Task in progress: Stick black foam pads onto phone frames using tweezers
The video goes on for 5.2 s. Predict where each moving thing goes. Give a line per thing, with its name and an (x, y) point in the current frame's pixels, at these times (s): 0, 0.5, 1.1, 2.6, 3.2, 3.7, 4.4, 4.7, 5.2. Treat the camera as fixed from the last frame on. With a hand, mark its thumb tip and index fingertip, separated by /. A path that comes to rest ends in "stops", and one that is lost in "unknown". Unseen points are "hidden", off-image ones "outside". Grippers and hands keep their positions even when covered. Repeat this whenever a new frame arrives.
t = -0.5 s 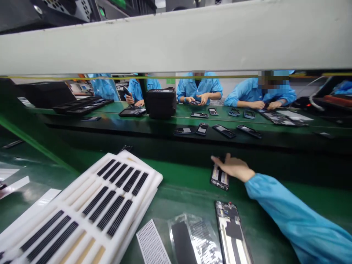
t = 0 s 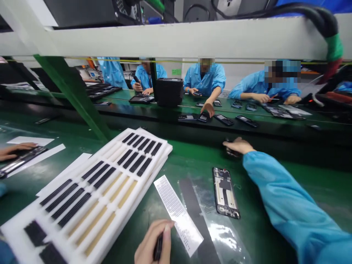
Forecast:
black tweezers: hidden hidden (201, 168) (205, 172) (210, 169) (215, 183) (231, 179) (229, 188) (229, 187)
black phone frame: (233, 150) (239, 165) (250, 196) stops
small black plastic part: hidden (177, 250) (186, 195) (189, 199) (180, 190) (186, 201) (170, 198) (209, 214) (212, 213)

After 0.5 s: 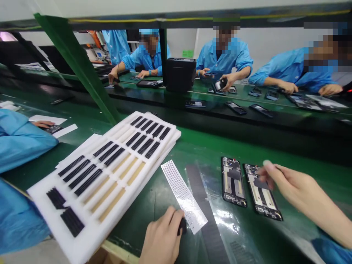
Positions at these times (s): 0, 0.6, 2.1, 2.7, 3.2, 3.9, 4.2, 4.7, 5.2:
black tweezers: hidden (211, 155) (215, 159) (223, 156) (227, 170) (245, 168) (239, 177) (239, 176) (262, 187)
black phone frame: (251, 156) (261, 187) stops
small black plastic part: (182, 226) (192, 180) (196, 183) (188, 174) (195, 184) (178, 180) (214, 199) (219, 198) (227, 197)
left hand: (171, 223)/(183, 215) (180, 179)/(194, 167) (184, 184)/(197, 170) (193, 171)/(196, 168) (200, 177)/(206, 172) (185, 182)/(189, 174) (196, 205)/(213, 186) (204, 195)/(215, 184) (232, 194)/(239, 192)

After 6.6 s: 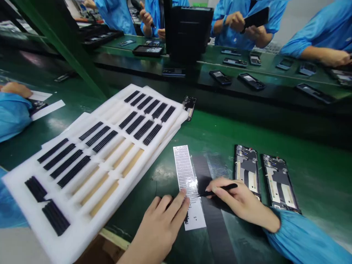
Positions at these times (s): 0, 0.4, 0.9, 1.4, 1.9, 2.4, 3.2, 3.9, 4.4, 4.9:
black tweezers: (221, 189) (224, 194) (226, 196) (249, 165) (268, 141) (268, 142) hidden hidden hidden hidden
black phone frame: (247, 172) (247, 172) (247, 172) (247, 172) (247, 172) (247, 172) (247, 166) (247, 143) (257, 139) (277, 132)
black phone frame: (189, 107) (189, 107) (189, 107) (189, 107) (189, 107) (189, 107) (189, 107) (189, 107) (223, 121) (286, 193)
small black plastic part: hidden hidden hidden hidden (206, 174) hidden hidden hidden hidden (192, 205)
white sheet of black foam pads: (189, 187) (189, 186) (189, 186) (187, 185) (182, 178) stops
left hand: (169, 215)/(188, 201) (181, 224)/(195, 208) (183, 224)/(196, 206) (180, 223)/(196, 204) (206, 179)/(209, 171) (236, 182)/(252, 181) (240, 188)/(257, 190) unknown
right hand: (214, 189)/(207, 194) (218, 195)/(212, 198) (219, 197)/(212, 199) (217, 209)/(201, 210) (271, 134)/(257, 139) (267, 136)/(255, 141) (284, 219)/(262, 195) (247, 165)/(247, 153) (212, 111)/(225, 114) (281, 161)/(263, 174)

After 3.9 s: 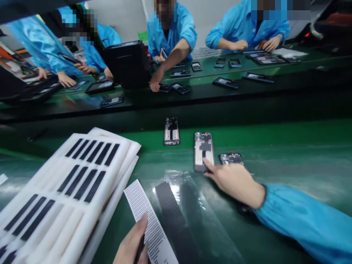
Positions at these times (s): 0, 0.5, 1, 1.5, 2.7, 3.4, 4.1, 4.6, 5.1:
black tweezers: hidden hidden hidden (172, 176) (172, 226) (185, 170) (189, 172) (183, 216) outside
black phone frame: (172, 131) (180, 135) (240, 200) (238, 181) stops
small black plastic part: hidden hidden (158, 255) hidden (135, 263) (147, 218) (153, 194) (150, 235) outside
right hand: (211, 174)/(209, 161) (165, 132)/(179, 129) (209, 180)/(213, 189) (162, 175)/(173, 175) (164, 224)/(158, 229) (177, 168)/(180, 171) (181, 172)/(179, 179) (180, 211)/(171, 217) (186, 260)/outside

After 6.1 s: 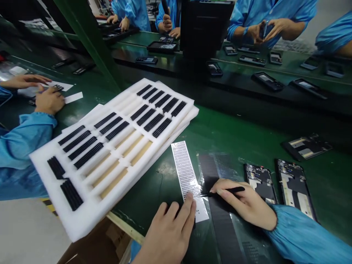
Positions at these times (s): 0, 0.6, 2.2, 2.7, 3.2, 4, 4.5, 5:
black tweezers: (224, 191) (225, 191) (288, 166) outside hidden hidden hidden hidden
black phone frame: (261, 187) (261, 187) (261, 187) (282, 192) (301, 196) (313, 194) (337, 203) (328, 99)
left hand: (184, 220)/(195, 203) (189, 214)/(198, 199) unknown
right hand: (219, 191)/(212, 195) (220, 191)/(213, 191) (282, 161)/(265, 166) (347, 171)/(336, 152) outside/(303, 235) (311, 258)/(282, 233) (261, 226)/(253, 201) (283, 172)/(305, 164)

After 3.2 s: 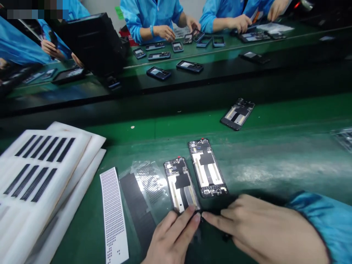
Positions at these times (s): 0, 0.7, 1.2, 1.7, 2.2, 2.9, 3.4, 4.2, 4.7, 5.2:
black tweezers: hidden hidden hidden hidden hidden (134, 164) (109, 184) (116, 185) (144, 159) (144, 160)
black phone frame: (182, 188) (182, 185) (155, 210) (98, 125) stops
black phone frame: (207, 168) (207, 168) (207, 168) (205, 170) (165, 181) stops
left hand: (186, 234)/(196, 217) (180, 229)/(193, 213) outside/(132, 243) unknown
right hand: (231, 232)/(205, 216) (221, 229)/(204, 217) (187, 222)/(176, 202) (197, 155)/(208, 139) (136, 131)/(153, 150) (125, 161)/(134, 165) (102, 178)/(108, 186) (113, 175)/(115, 179) (136, 156)/(144, 163) (137, 157)/(143, 163)

